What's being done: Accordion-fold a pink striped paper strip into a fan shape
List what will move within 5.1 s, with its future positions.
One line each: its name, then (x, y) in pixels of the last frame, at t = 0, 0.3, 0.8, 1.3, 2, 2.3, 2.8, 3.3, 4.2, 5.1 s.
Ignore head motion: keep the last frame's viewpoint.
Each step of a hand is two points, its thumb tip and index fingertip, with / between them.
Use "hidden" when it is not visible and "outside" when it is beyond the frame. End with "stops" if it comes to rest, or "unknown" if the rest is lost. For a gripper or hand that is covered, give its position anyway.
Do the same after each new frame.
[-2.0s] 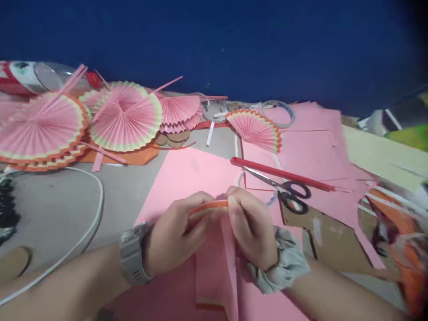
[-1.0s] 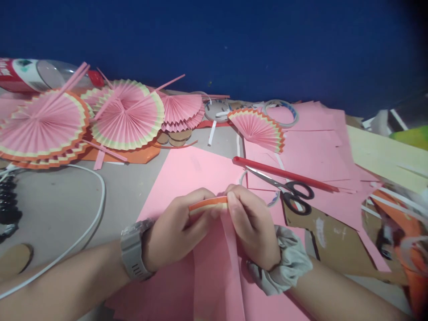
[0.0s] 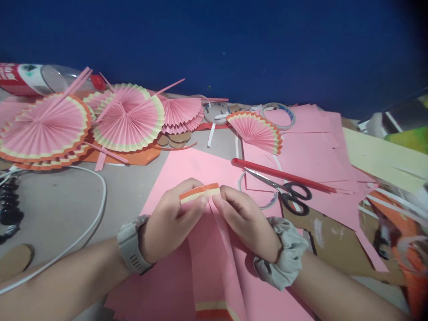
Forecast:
pink paper strip with orange and yellow striped ends: (211, 246) (209, 245) (208, 235) (202, 228) (198, 212) (199, 212) (197, 209) (199, 203) (187, 190) (184, 179)
left hand: (207, 194)/(207, 201) (206, 191)/(208, 199) (206, 191)/(210, 194) (205, 180)/(207, 190) (194, 170)/(197, 178) (199, 173)/(199, 177) (203, 177)/(201, 185) (209, 184)/(203, 187) (191, 166)/(196, 167) (203, 178)/(201, 178)
right hand: (215, 195)/(230, 211) (215, 195)/(229, 211) (214, 196)/(232, 212) (212, 199)/(227, 215) (208, 198)/(226, 212) (209, 197)/(228, 212) (208, 201)/(228, 213) (210, 195)/(226, 211) (211, 197)/(225, 225) (202, 216)/(207, 216)

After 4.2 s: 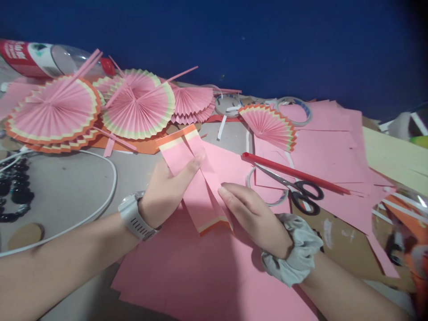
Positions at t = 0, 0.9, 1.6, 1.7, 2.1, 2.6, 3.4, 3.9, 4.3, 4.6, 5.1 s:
pink paper strip with orange and yellow striped ends: (197, 180) (194, 170) (192, 170) (192, 168) (192, 169) (190, 169) (188, 164) stops
left hand: (203, 156)/(207, 158) (215, 169)/(211, 169) (206, 159)/(204, 167) (207, 159)/(204, 166) (207, 161)/(201, 170) (204, 159)/(193, 176) (205, 159)/(203, 163) (214, 170)/(212, 171) (217, 169)/(212, 173) (214, 170)/(203, 187) (216, 169)/(206, 178)
right hand: (222, 189)/(235, 218) (210, 208)/(215, 209) (223, 188)/(225, 204) (223, 188)/(224, 203) (218, 191)/(227, 205) (221, 184)/(226, 199) (222, 183)/(231, 204) (221, 182)/(228, 202) (219, 183)/(228, 202) (217, 185)/(230, 203) (216, 188)/(228, 204)

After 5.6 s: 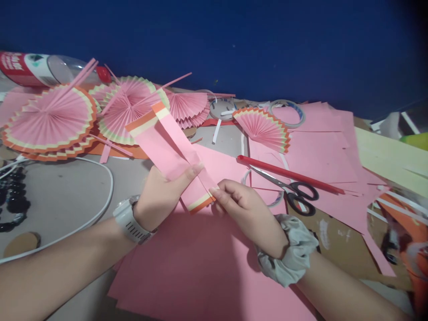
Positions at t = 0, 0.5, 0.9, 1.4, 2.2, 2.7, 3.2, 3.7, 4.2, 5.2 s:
pink paper strip with orange and yellow striped ends: (175, 160) (179, 163) (196, 175) (195, 176) (196, 175) (195, 171) (195, 173) (200, 167) (191, 160) (188, 157)
left hand: (200, 165)/(194, 171) (198, 162)/(199, 171) (213, 178)/(216, 177) (210, 176)/(215, 171) (212, 175)/(215, 175) (213, 173)/(213, 179) (214, 175)/(214, 178) (210, 185)/(206, 201) (206, 181)/(208, 193) (203, 176)/(205, 187)
right hand: (214, 190)/(220, 210) (214, 190)/(221, 208) (216, 187)/(227, 205) (215, 187)/(227, 205) (211, 189)/(224, 204) (211, 188)/(225, 203) (210, 188)/(224, 203) (215, 186)/(227, 200) (216, 187)/(221, 205) (215, 186)/(229, 205)

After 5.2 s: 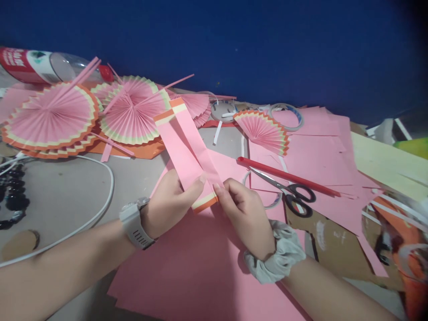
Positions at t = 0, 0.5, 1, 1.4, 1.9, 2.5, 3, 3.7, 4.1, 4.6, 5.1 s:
pink paper strip with orange and yellow striped ends: (189, 157) (189, 157) (191, 161) (188, 159) (199, 169) (208, 177) (214, 181) (215, 187) (212, 184) (210, 186) (195, 172)
left hand: (204, 176)/(206, 187) (206, 180)/(208, 185) (207, 182)/(213, 192) (207, 178)/(221, 178) (215, 189)/(232, 184) (224, 203)/(234, 215) (225, 212)/(221, 222) (223, 212)/(213, 229) (226, 207)/(227, 217) (228, 207)/(233, 204) (221, 188)/(229, 185)
right hand: (216, 186)/(230, 205) (217, 187)/(230, 206) (219, 187)/(232, 207) (221, 187)/(223, 209) (222, 190)/(227, 210) (225, 187)/(234, 207) (229, 182)/(237, 203) (230, 180)/(238, 201) (228, 182)/(233, 202) (222, 186)/(234, 204) (220, 191)/(233, 207)

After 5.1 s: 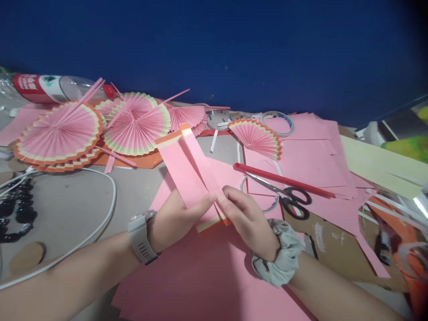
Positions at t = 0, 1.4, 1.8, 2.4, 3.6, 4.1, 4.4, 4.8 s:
pink paper strip with orange and yellow striped ends: (194, 179) (193, 180) (181, 189) (195, 189) (203, 216) stops
right hand: (218, 196)/(231, 212) (224, 188)/(229, 209) (207, 204)/(223, 218) (217, 193)/(220, 201) (225, 205)/(224, 203) (231, 209)/(232, 212) (238, 213)/(236, 218) (235, 210)/(236, 215)

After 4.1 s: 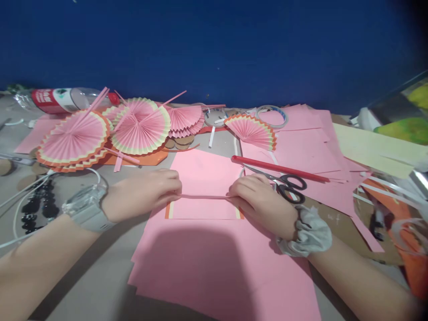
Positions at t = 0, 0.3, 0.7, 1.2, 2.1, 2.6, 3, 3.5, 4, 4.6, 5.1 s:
pink paper strip with orange and yellow striped ends: (204, 206) (203, 207) (204, 204) (204, 203) (199, 198) (198, 199) (197, 203) (198, 207) (203, 209) (203, 199) (205, 201)
left hand: (180, 196)/(176, 199) (168, 199)/(173, 203) (187, 193)/(183, 196) (182, 191)/(180, 193) (179, 190)/(181, 192) (191, 192)/(188, 189) (191, 194)/(184, 197) (199, 200)/(192, 197) (182, 199)/(173, 200) (176, 184)/(173, 187) (178, 187)/(171, 198)
right hand: (231, 197)/(232, 200) (238, 202)/(236, 207) (234, 198)/(236, 203) (234, 194)/(236, 199) (220, 192)/(223, 194) (212, 191)/(215, 191) (209, 195)/(215, 195) (218, 196)/(220, 199) (234, 200)/(236, 206) (235, 185)/(239, 189) (235, 185)/(244, 194)

